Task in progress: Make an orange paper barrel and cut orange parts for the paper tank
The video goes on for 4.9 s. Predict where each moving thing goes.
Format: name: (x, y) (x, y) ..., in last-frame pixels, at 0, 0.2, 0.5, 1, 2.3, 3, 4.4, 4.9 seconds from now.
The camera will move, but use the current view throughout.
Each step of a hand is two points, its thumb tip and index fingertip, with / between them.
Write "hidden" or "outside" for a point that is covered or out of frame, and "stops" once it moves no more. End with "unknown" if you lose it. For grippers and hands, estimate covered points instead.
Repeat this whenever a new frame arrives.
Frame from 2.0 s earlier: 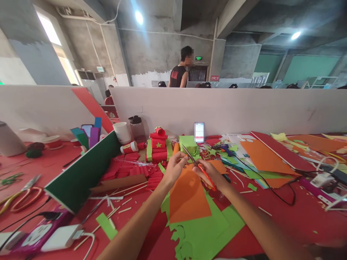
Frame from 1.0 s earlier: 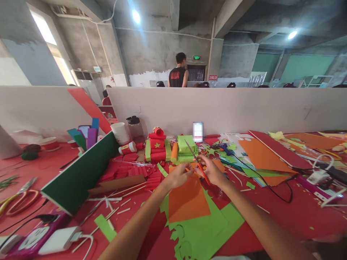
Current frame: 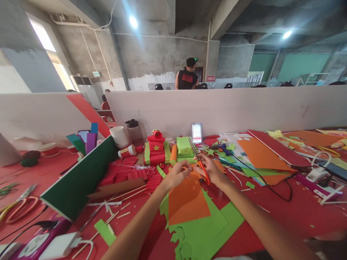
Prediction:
red and yellow handled scissors: (201, 164) (200, 163) (200, 164) (196, 171) (195, 170) (195, 169) (197, 171) (198, 171)
left hand: (193, 169)/(191, 172) (192, 169)/(191, 172) (190, 163)/(188, 167) (181, 154)/(179, 157) (182, 157)/(182, 159) (184, 156)/(182, 159) (182, 159)/(182, 161) (183, 159)/(182, 162)
right hand: (194, 170)/(194, 160) (193, 170)/(194, 160) (193, 167)/(194, 161) (188, 175)/(188, 170) (188, 171)/(190, 173) (188, 170)/(190, 171) (191, 174)/(192, 173) (191, 174)/(192, 174)

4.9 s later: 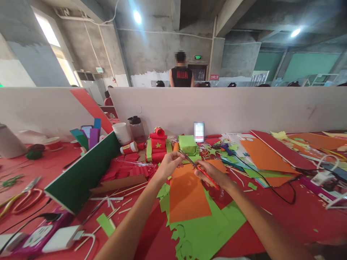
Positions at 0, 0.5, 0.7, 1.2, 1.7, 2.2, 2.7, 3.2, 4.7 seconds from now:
red and yellow handled scissors: (200, 170) (200, 170) (200, 170) (200, 169) (199, 170) (199, 170) (199, 170) (199, 170) (198, 183)
left hand: (186, 157)/(185, 160) (186, 157)/(186, 161) (186, 157)/(185, 161) (186, 157)/(184, 159) (186, 156)/(185, 159) (185, 158)/(184, 161) (185, 157)/(184, 161) (185, 157)/(184, 160) (186, 166)/(185, 170)
right hand: (194, 172)/(194, 173) (193, 173)/(194, 172) (193, 173)/(194, 172) (192, 172)/(194, 173) (193, 171)/(194, 173) (192, 171)/(193, 172) (191, 171)/(192, 172) (191, 171)/(192, 172) (201, 189)/(192, 179)

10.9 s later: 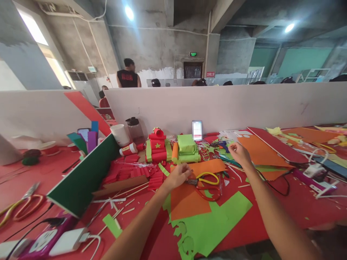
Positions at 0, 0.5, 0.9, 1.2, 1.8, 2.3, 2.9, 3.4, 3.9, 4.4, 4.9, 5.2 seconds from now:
blue hot glue gun: (223, 145) (223, 145) (226, 143) (229, 138) (230, 133) (231, 126) (209, 147) (206, 156) (202, 161) stops
left hand: (193, 172)/(190, 174) (191, 173)/(190, 175) (190, 171)/(188, 173) (191, 171)/(188, 173) (191, 171)/(189, 174) (188, 168)/(187, 171) (182, 164)/(182, 166) stops
right hand: (228, 147)/(228, 148) (225, 148)/(229, 148) (226, 149)/(229, 151) (228, 145)/(230, 146) (228, 140)/(230, 140) (232, 134)/(234, 141) (215, 160)/(218, 163) (206, 162)/(209, 164) (201, 166)/(208, 167) stops

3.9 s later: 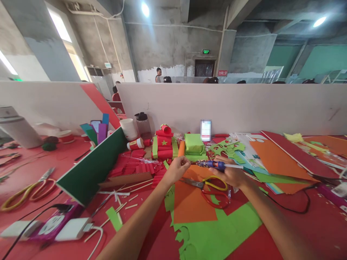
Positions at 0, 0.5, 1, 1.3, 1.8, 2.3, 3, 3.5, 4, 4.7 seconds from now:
blue hot glue gun: (216, 165) (215, 165) (215, 164) (215, 165) (216, 164) (229, 161) (247, 144) (233, 147) (239, 148) (238, 156)
left hand: (189, 164)/(189, 166) (191, 164)/(190, 167) (191, 164)/(190, 167) (190, 164)/(189, 166) (189, 163)/(188, 165) (190, 163)/(189, 166) (183, 157)/(181, 161) (192, 167)/(190, 169) (186, 160)/(184, 163) (178, 159)/(173, 162)
right hand: (210, 169)/(217, 171) (209, 169)/(216, 171) (209, 169)/(216, 171) (209, 169)/(216, 171) (211, 168)/(216, 171) (236, 165)/(224, 176) (241, 152)/(242, 152) (231, 156)/(232, 155) (235, 158)/(231, 159) (238, 161)/(242, 161)

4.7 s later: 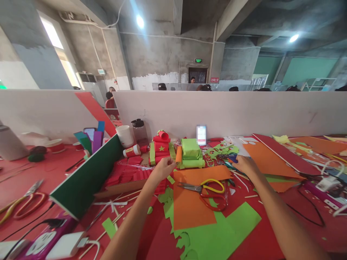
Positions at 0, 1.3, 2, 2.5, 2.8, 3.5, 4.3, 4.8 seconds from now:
orange paper tube: (179, 155) (173, 157) (199, 166) (197, 168) (197, 169) (197, 170) (202, 164) (203, 164)
left hand: (176, 164)/(171, 168) (163, 149)/(160, 152) (184, 167)/(184, 169) (184, 169)/(184, 170) (185, 169)/(185, 171) (186, 172)/(187, 173) (189, 170)/(196, 164) (190, 177)/(203, 167)
right hand: (233, 163)/(236, 163) (175, 164)/(167, 157) (200, 170)/(193, 163) (195, 174)/(192, 166) (195, 174)/(192, 167) (195, 175)/(192, 168) (200, 170)/(195, 161) (200, 170)/(197, 162)

